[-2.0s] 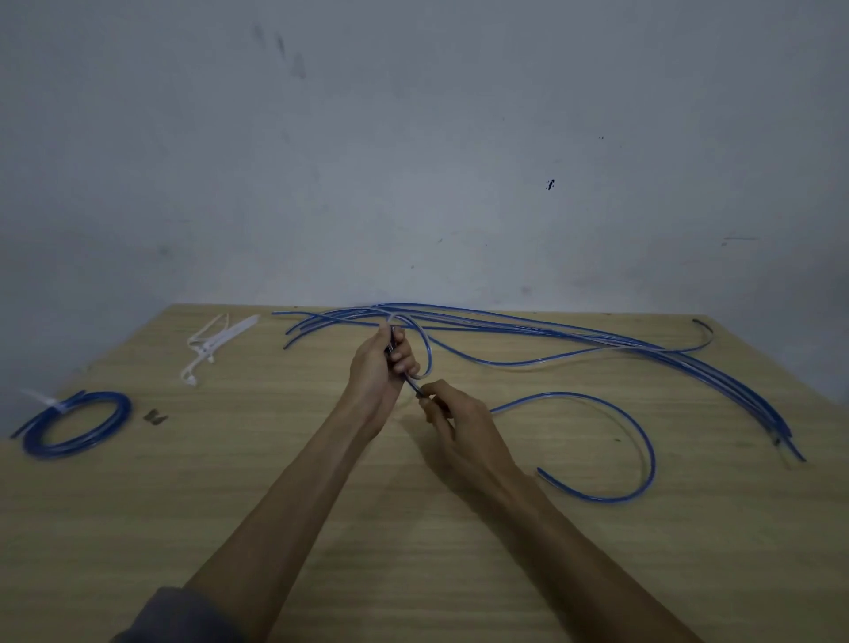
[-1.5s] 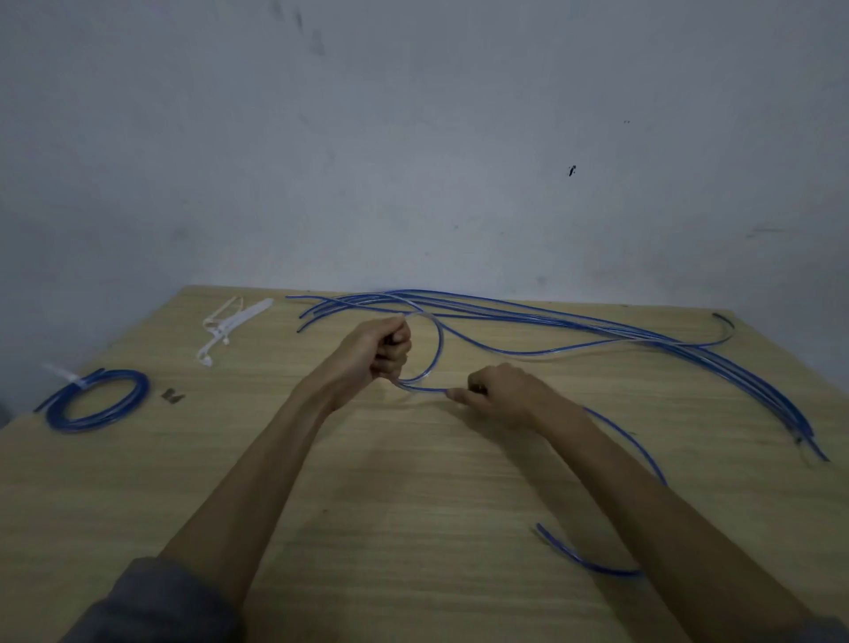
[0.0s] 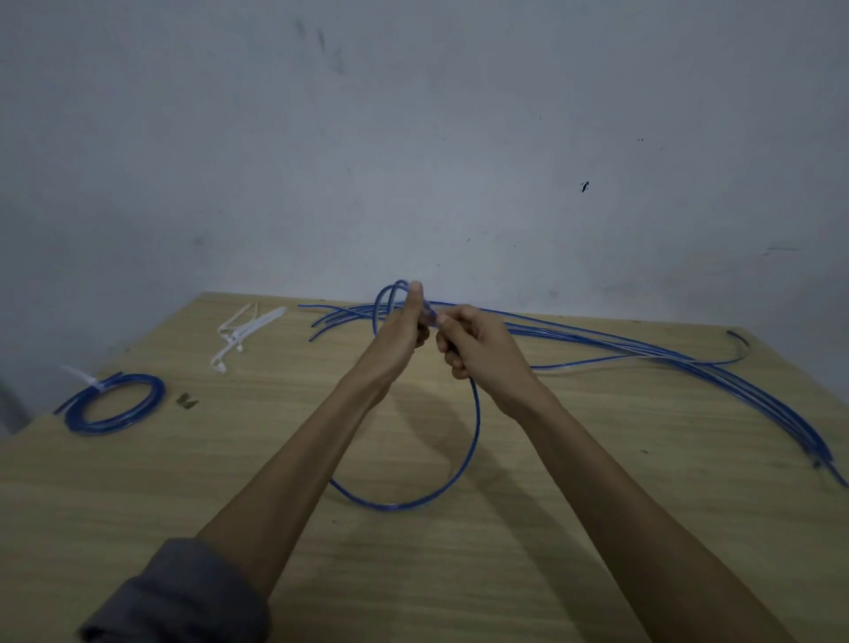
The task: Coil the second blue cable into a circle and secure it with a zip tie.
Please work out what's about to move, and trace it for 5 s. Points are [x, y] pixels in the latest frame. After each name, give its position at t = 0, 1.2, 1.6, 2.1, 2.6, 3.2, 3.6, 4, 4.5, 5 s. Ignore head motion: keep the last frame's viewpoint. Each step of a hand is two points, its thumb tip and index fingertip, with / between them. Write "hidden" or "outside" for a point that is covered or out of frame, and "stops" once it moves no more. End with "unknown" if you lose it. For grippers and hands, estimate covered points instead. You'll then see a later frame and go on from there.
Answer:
blue cable: [418, 338] [415, 327] [410, 294] [387, 283] [405, 366] [399, 361] [385, 347] [362, 349] [293, 372] [231, 386]
left hand: [419, 281]/[426, 327] [441, 289]/[441, 344] [396, 256]/[413, 277] [361, 252]/[357, 270] [404, 335]/[380, 352] [437, 371]/[429, 402] [418, 329]/[446, 347] [371, 318]/[394, 333] [300, 326]/[325, 337] [216, 334]/[222, 367]
right hand: [444, 317]/[433, 328] [451, 315]/[441, 326] [430, 324]/[418, 339] [435, 376]/[451, 395] [463, 378]/[482, 389] [443, 326]/[438, 341] [422, 340]/[407, 331] [380, 354]/[377, 327] [321, 349]/[313, 361] [237, 342]/[233, 359]

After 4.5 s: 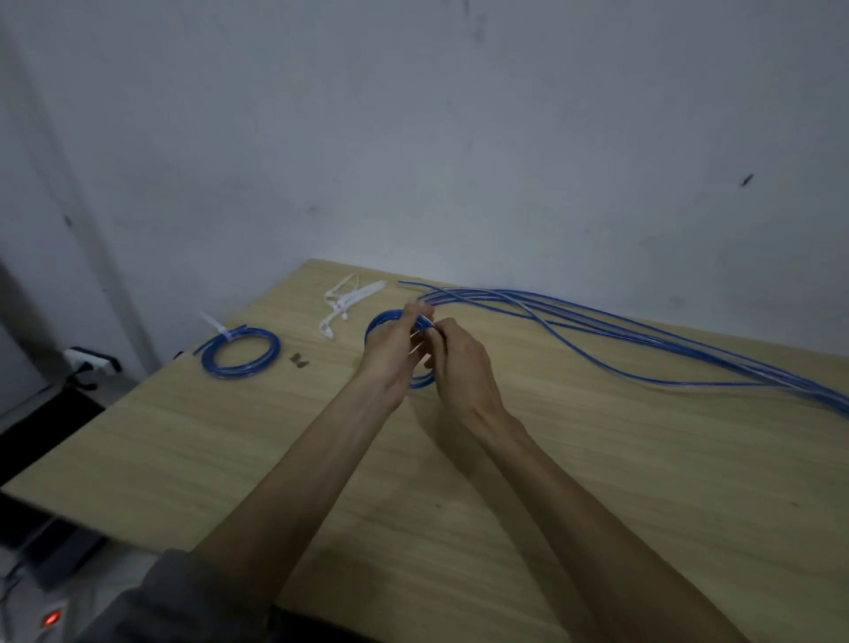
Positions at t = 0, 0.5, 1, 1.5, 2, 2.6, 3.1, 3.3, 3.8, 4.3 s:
blue cable: [402, 349] [343, 354] [322, 343] [312, 343] [301, 334] [303, 333] [359, 306] [387, 310] [431, 355] [439, 374]
white zip tie: hidden hidden hidden hidden hidden [348, 297] [409, 302] [420, 317] [420, 314] [427, 312]
left hand: [413, 304]/[435, 318] [336, 302]/[335, 334] [314, 298]/[317, 329] [304, 299]/[290, 327] [290, 293]/[278, 319] [291, 294]/[284, 318] [336, 271]/[342, 298] [363, 275]/[370, 300] [420, 306]/[422, 332] [432, 329]/[446, 341]
right hand: [433, 330]/[423, 341] [352, 312]/[346, 328] [330, 302]/[326, 321] [336, 288]/[320, 304] [353, 317]/[352, 324] [357, 305]/[359, 313] [418, 303]/[412, 308] [435, 334]/[433, 343] [444, 340]/[441, 343] [457, 348]/[451, 339]

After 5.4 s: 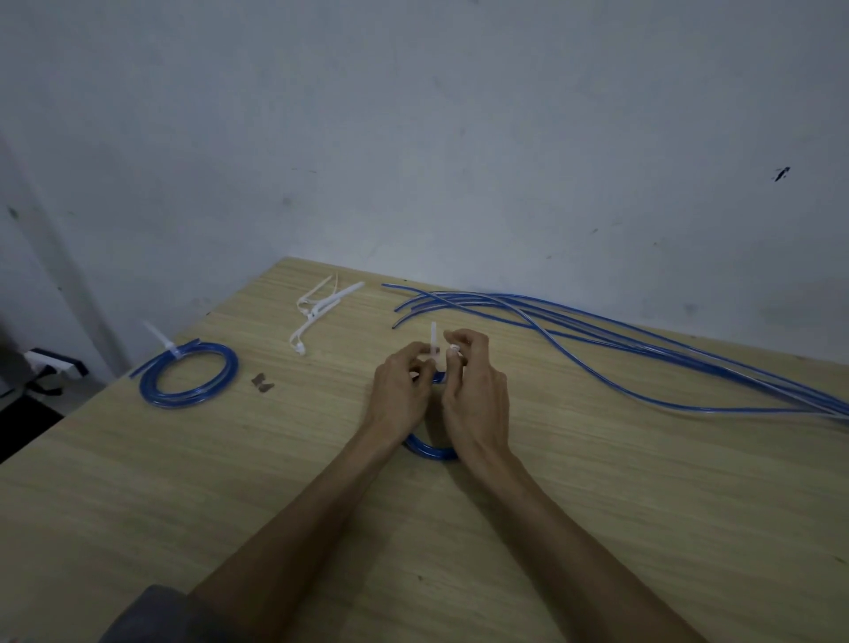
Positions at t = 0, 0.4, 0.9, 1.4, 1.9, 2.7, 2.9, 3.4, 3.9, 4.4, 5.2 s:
blue cable: [435, 416] [439, 420] [444, 421] [449, 423] [452, 423] [449, 439] [463, 443] [456, 436] [465, 440] [436, 412] [278, 317]
white zip tie: [436, 350] [450, 367] [450, 370] [454, 372] [460, 379] [472, 378] [487, 374] [468, 353] [476, 350] [437, 331] [263, 251]
left hand: [432, 358]/[439, 350] [437, 360]/[446, 362] [438, 362]/[453, 356] [443, 361]/[455, 362] [451, 358]/[462, 350] [465, 374]/[471, 383] [475, 379]/[483, 388] [455, 367]/[466, 380] [477, 375]/[474, 391] [438, 356]/[442, 359] [260, 282]/[264, 276]
right hand: [455, 348]/[453, 334] [461, 345]/[454, 333] [450, 352]/[443, 349] [466, 343]/[460, 351] [469, 348]/[463, 353] [476, 336]/[476, 346] [497, 328]/[494, 340] [461, 343]/[457, 363] [468, 340]/[464, 355] [449, 353]/[442, 359] [311, 308]/[314, 303]

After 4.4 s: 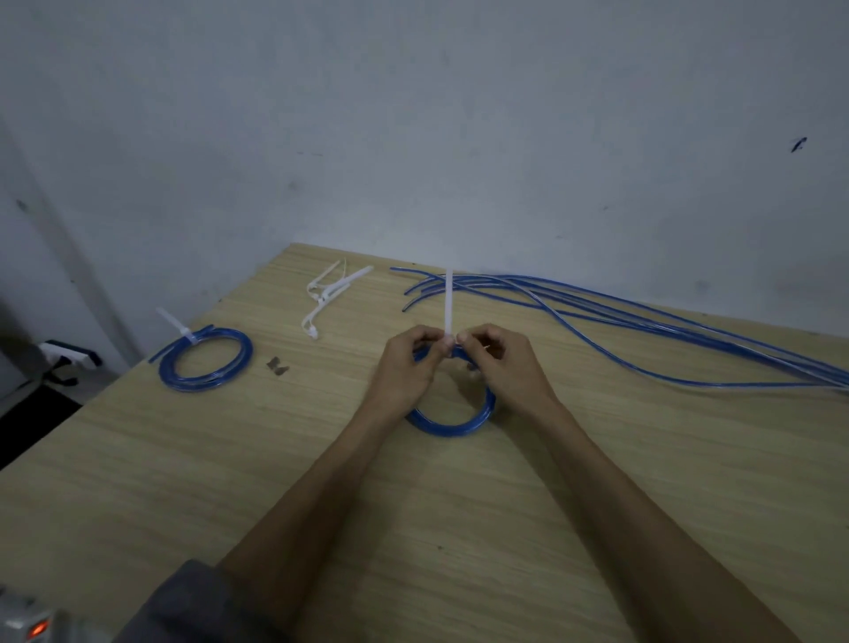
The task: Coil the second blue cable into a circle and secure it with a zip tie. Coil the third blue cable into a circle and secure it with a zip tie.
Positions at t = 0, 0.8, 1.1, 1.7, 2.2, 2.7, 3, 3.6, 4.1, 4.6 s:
blue cable: [450, 391] [291, 301] [263, 302] [265, 311] stops
white zip tie: [448, 312] [273, 235] [231, 255] [238, 270] [244, 283] stops
blue cable: [657, 378] [657, 378] [657, 378] [657, 378] [657, 378] [657, 378] [657, 378] [672, 384] [681, 390] [685, 402]
left hand: [450, 337]/[454, 339] [271, 267]/[275, 261] [241, 286]/[239, 284] [263, 275]/[262, 276] [453, 330]/[454, 324] [519, 359]/[503, 345] [519, 359]/[505, 334] [546, 322]/[554, 303] [498, 290]/[492, 276] [460, 246]/[463, 275]
right hand: [461, 333]/[454, 340] [322, 292]/[325, 287] [291, 287]/[296, 281] [321, 272]/[321, 280] [514, 329]/[509, 329] [589, 366]/[591, 343] [592, 362]/[589, 346] [589, 331]/[603, 342] [614, 279]/[614, 309] [614, 300]/[612, 316]

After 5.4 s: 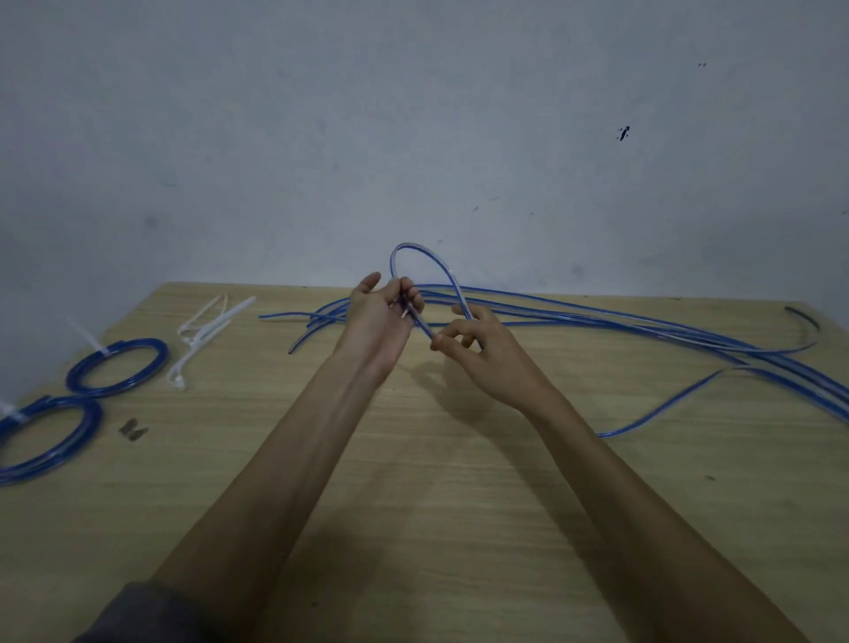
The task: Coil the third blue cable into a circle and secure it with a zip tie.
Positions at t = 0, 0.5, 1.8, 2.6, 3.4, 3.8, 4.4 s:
blue cable: [484, 345] [494, 330] [468, 403] [498, 323] [447, 246] [392, 248] [402, 276]
left hand: [403, 291]/[383, 278] [448, 323]/[437, 339] [386, 263]/[387, 274] [479, 333]/[461, 372] [450, 284]/[445, 304] [394, 243]/[413, 271] [351, 222]/[369, 239]
right hand: [434, 340]/[431, 352] [470, 310]/[463, 309] [414, 333]/[418, 344] [480, 323]/[530, 343] [474, 216]/[471, 212] [426, 255]/[408, 225] [386, 290]/[382, 300]

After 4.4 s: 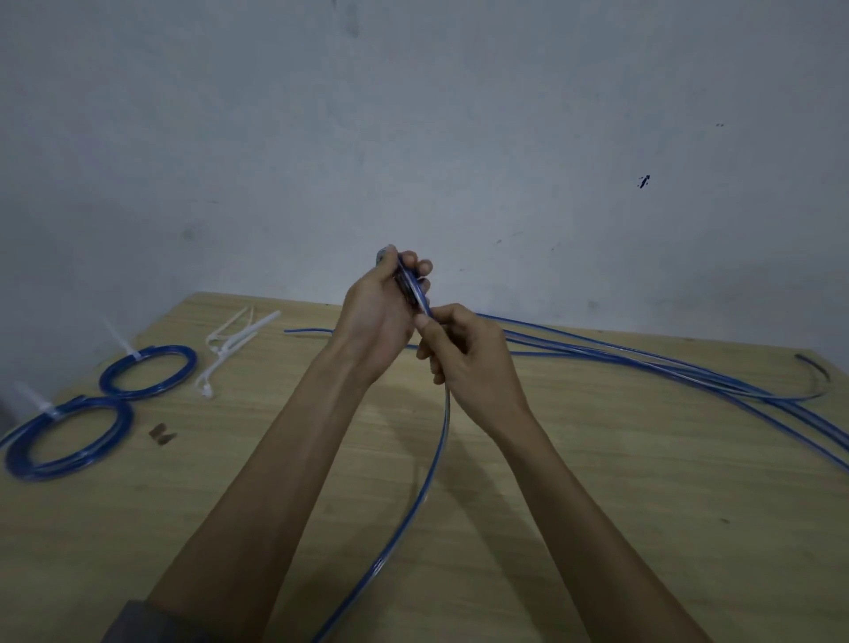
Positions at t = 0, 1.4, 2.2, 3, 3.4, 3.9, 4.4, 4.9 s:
blue cable: [418, 298] [458, 357] [429, 317] [411, 305] [408, 290] [423, 307] [439, 333] [411, 374]
left hand: [391, 251]/[408, 268] [495, 371]/[465, 395] [461, 310]/[453, 351] [391, 269]/[408, 287] [381, 254]/[372, 287] [397, 269]/[380, 303] [421, 292]/[410, 326] [388, 342]/[399, 366]
right hand: [422, 317]/[416, 326] [496, 338]/[501, 342] [485, 321]/[473, 304] [425, 328]/[418, 296] [412, 338]/[434, 306] [428, 335]/[507, 298] [478, 318]/[453, 321] [446, 345]/[425, 362]

